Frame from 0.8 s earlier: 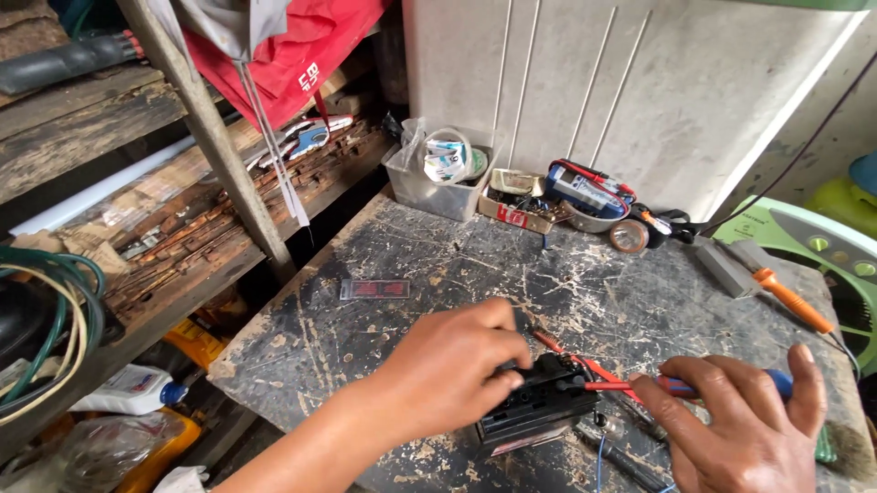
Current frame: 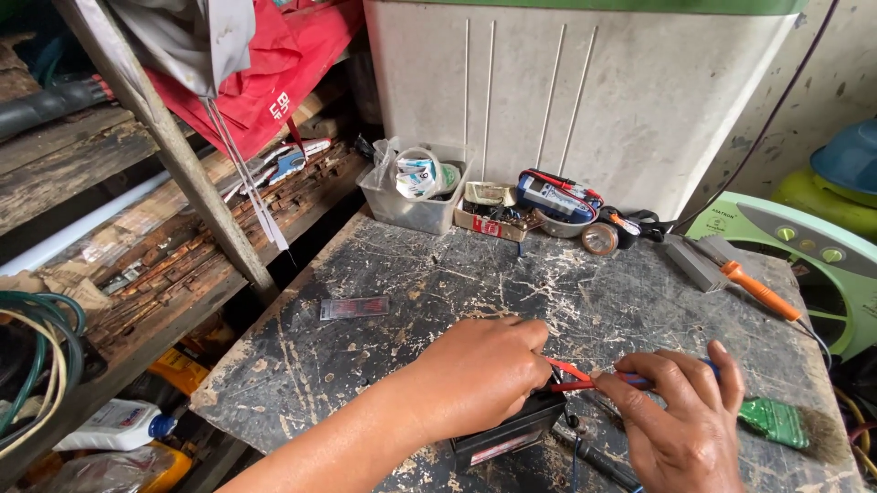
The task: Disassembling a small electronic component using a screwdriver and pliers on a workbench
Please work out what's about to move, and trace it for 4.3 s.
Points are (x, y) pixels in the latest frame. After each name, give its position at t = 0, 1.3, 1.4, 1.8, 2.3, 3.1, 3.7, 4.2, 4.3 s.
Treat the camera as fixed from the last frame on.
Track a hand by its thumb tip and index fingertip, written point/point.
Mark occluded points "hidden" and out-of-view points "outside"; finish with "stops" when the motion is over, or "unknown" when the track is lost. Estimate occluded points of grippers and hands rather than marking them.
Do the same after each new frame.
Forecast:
red and blue screwdriver: (636, 379) (643, 374) (650, 374) (654, 379) (660, 402) (641, 382) (657, 403) (640, 365) (640, 363)
left hand: (528, 383)/(521, 385) (410, 379)/(408, 384) (467, 377)/(477, 368) (531, 376)/(528, 378) (528, 382)/(534, 383) stops
right hand: (619, 393)/(594, 386) (653, 389)/(611, 376) (637, 390)/(616, 381) (625, 395)/(608, 385) (630, 409)/(612, 396) (608, 405)/(597, 387) (631, 409)/(608, 394) (623, 386)/(600, 374) (622, 383)/(596, 373)

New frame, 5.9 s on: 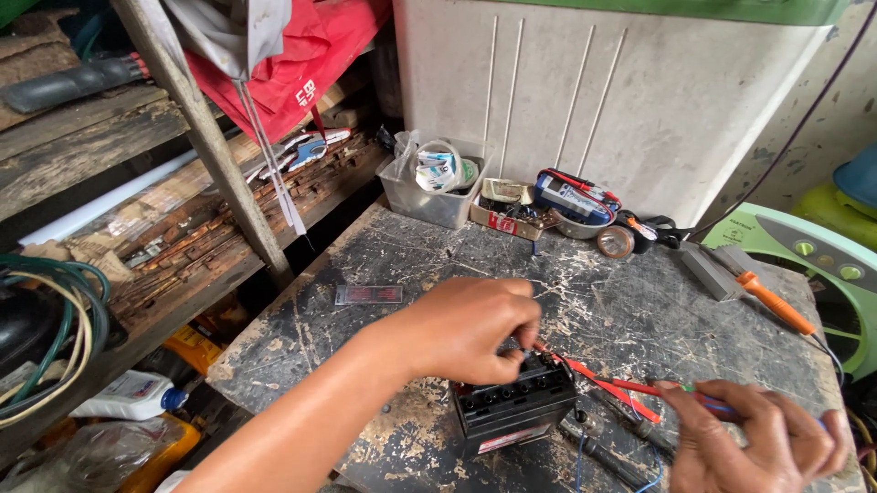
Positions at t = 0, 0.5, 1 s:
red and blue screwdriver: (692, 398) (721, 427) (737, 443)
small black battery cap: (513, 346) (356, 362) hidden
left hand: (510, 360)/(517, 356) (358, 368)/(357, 366) (351, 379)/(348, 374)

